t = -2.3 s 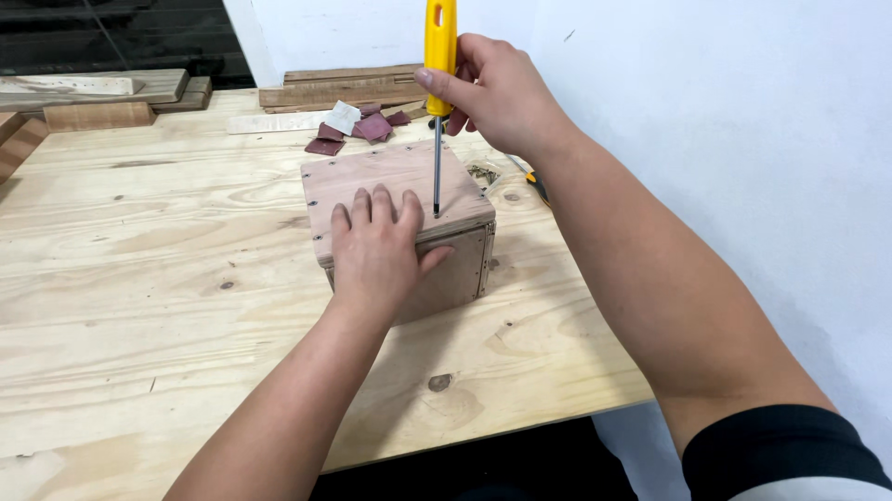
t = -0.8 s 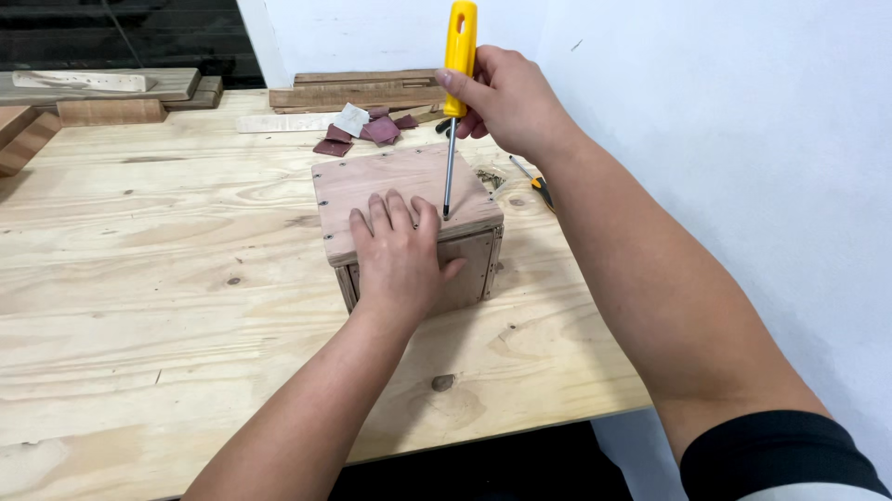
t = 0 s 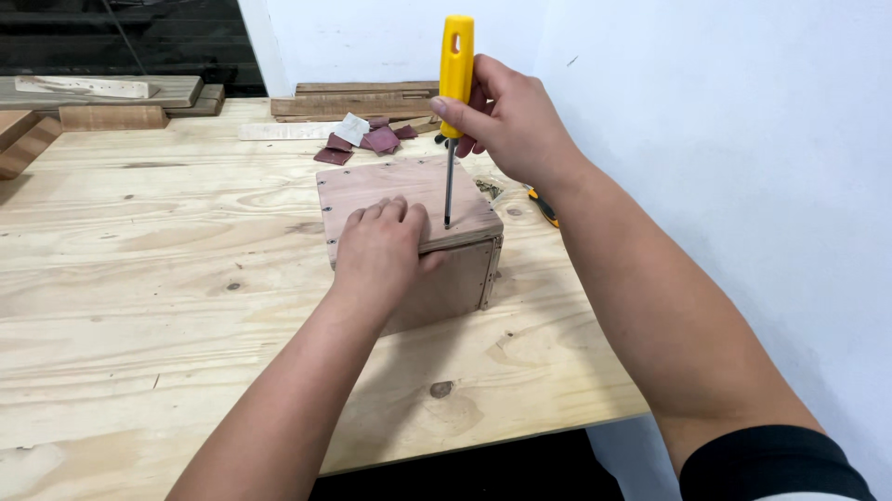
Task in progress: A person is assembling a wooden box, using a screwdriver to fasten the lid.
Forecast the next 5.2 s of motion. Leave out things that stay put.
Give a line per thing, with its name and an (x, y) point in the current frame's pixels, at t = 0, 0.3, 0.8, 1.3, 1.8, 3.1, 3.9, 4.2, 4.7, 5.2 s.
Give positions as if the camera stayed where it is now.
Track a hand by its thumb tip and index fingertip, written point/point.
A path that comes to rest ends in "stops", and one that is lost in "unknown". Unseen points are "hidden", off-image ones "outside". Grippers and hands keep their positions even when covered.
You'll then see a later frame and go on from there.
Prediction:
yellow-handled screwdriver: (453, 104) (442, 110) (447, 111) (438, 103) (453, 104) (495, 273) (481, 267) (481, 268) (480, 271) (518, 256)
left hand: (443, 258)/(414, 222) (447, 265)/(418, 213) (450, 271)/(421, 216) (446, 262)/(417, 207) (395, 250)/(340, 189) (379, 259)/(368, 228) (406, 245)/(400, 221) (407, 244)/(400, 221) (402, 242)/(402, 232) (384, 285)/(317, 196)
right hand: (433, 105)/(451, 104) (418, 114)/(444, 117) (422, 114)/(456, 121) (418, 114)/(444, 118) (433, 113)/(454, 116) (476, 261)/(480, 247) (466, 255)/(469, 241) (467, 255)/(470, 242) (463, 257)/(469, 244) (486, 278)/(506, 254)

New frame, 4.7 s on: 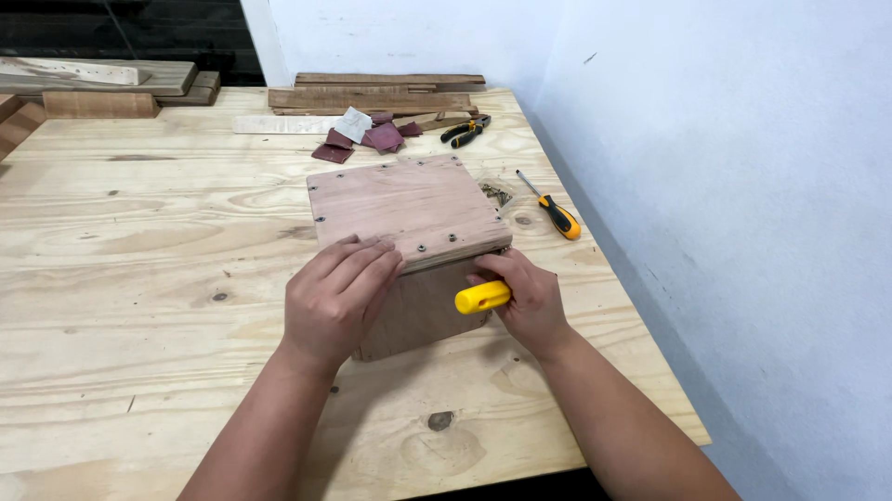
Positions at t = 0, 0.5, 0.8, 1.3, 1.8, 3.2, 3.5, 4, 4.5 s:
yellow-handled screwdriver: (486, 296) (527, 276) (499, 294) (495, 295) (530, 265) (520, 255) (515, 251) (516, 254) (549, 104)
left hand: (400, 266)/(400, 255) (380, 310)/(307, 210) (387, 342)/(316, 244) (394, 336)/(316, 244) (348, 282)/(358, 241) (398, 296)/(360, 254) (396, 290)/(360, 254) (397, 289)/(367, 253) (394, 278)/(396, 259)
right hand: (467, 279)/(475, 266) (491, 299)/(514, 273) (475, 322)/(500, 282) (478, 313)/(498, 273) (501, 264)/(518, 215) (480, 268)/(489, 223) (479, 264)/(488, 218) (480, 266)/(490, 220) (585, 76)/(525, 97)

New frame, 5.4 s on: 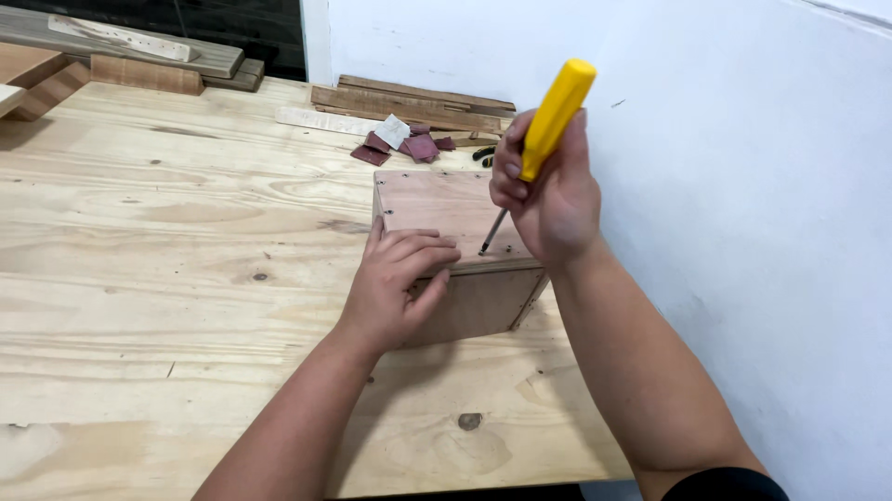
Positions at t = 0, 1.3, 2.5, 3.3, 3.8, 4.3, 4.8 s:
yellow-handled screwdriver: (542, 143) (530, 145) (514, 156) (522, 148) (518, 166) (512, 157) (524, 155)
left hand: (447, 270)/(459, 256) (446, 283)/(454, 262) (448, 282)/(459, 259) (509, 79)/(541, 43) (564, 78)/(584, 82) (555, 69)/(546, 68) (577, 79)/(576, 73)
right hand: (588, 113)/(516, 135) (503, 89)/(541, 82) (521, 66)/(476, 90) (532, 79)/(515, 98) (549, 133)/(543, 121) (518, 135)/(531, 116) (515, 142)/(515, 131)

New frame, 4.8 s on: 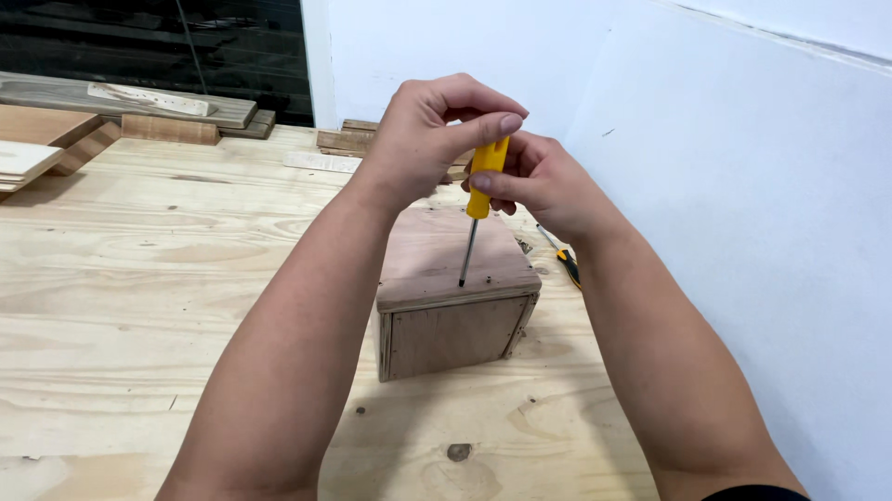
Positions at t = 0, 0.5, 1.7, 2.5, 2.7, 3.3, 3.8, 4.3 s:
yellow-handled screwdriver: (481, 192) (482, 189) (542, 148) (526, 178) (521, 182) (517, 180) (508, 173) (507, 176)
left hand: (518, 124)/(519, 118) (508, 128)/(506, 112) (491, 119)/(502, 87) (546, 139)/(549, 105) (545, 136)/(544, 109) (547, 124)/(539, 118) (525, 114)/(535, 112) (444, 327)/(451, 261)
right hand: (472, 180)/(476, 170) (470, 172)/(470, 170) (528, 136)/(530, 131) (517, 162)/(515, 145) (513, 166)/(510, 150) (501, 169)/(505, 159) (493, 179)/(491, 177) (493, 182)/(488, 174)

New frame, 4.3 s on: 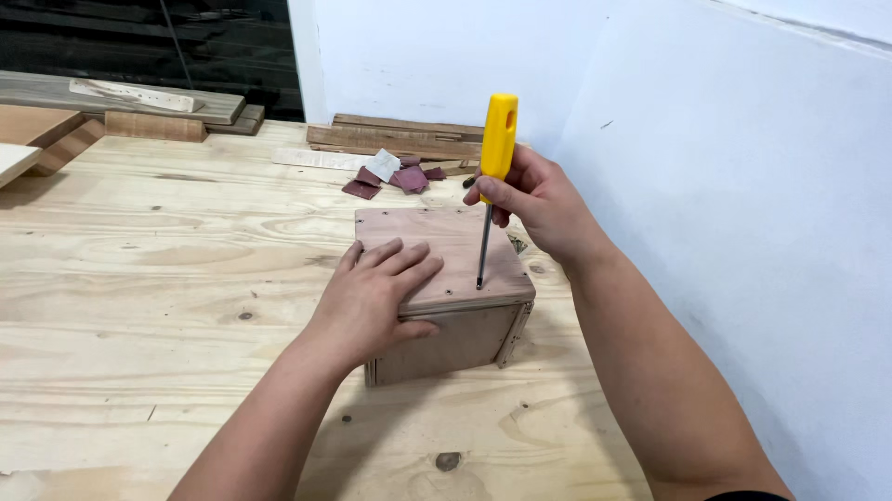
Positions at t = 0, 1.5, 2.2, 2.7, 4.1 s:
yellow-handled screwdriver: (493, 174) (479, 171) (491, 145) (473, 170) (467, 175)
left hand: (431, 331)/(438, 261) (433, 316)/(442, 274) (438, 315)/(443, 273) (435, 314)/(443, 271) (434, 308)/(441, 271)
right hand: (478, 180)/(473, 172) (491, 101)/(453, 107) (462, 119)/(473, 118) (476, 79)/(463, 115) (449, 114)/(456, 127)

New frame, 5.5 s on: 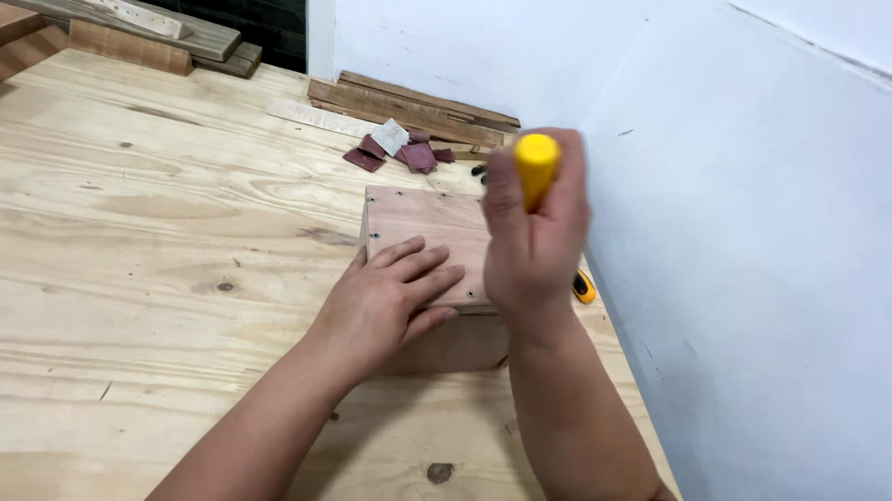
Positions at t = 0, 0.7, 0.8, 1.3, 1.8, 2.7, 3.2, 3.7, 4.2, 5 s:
yellow-handled screwdriver: (534, 171) (560, 187) (565, 188) (571, 191) (562, 182) (581, 319) (564, 318) (601, 321) (583, 335) (584, 305)
wooden box: (445, 283) (445, 283) (445, 283) (445, 283) (445, 283) (445, 283) (460, 285) (472, 308) (466, 294) (468, 296)
left hand: (452, 311)/(459, 274) (451, 312)/(458, 275) (450, 310)/(458, 274) (451, 311)/(458, 275) (452, 314)/(458, 274) (386, 323)/(352, 230) (412, 312)/(365, 254) (396, 282)/(362, 226) (399, 235)/(372, 194) (393, 216)/(396, 208)
right hand: (502, 153)/(506, 154) (590, 122)/(586, 144) (599, 123)/(594, 146) (616, 125)/(608, 146) (646, 100)/(568, 137) (538, 337)/(559, 301) (522, 328)/(541, 298) (557, 319)/(571, 275) (542, 333)/(563, 277) (547, 307)/(563, 267)

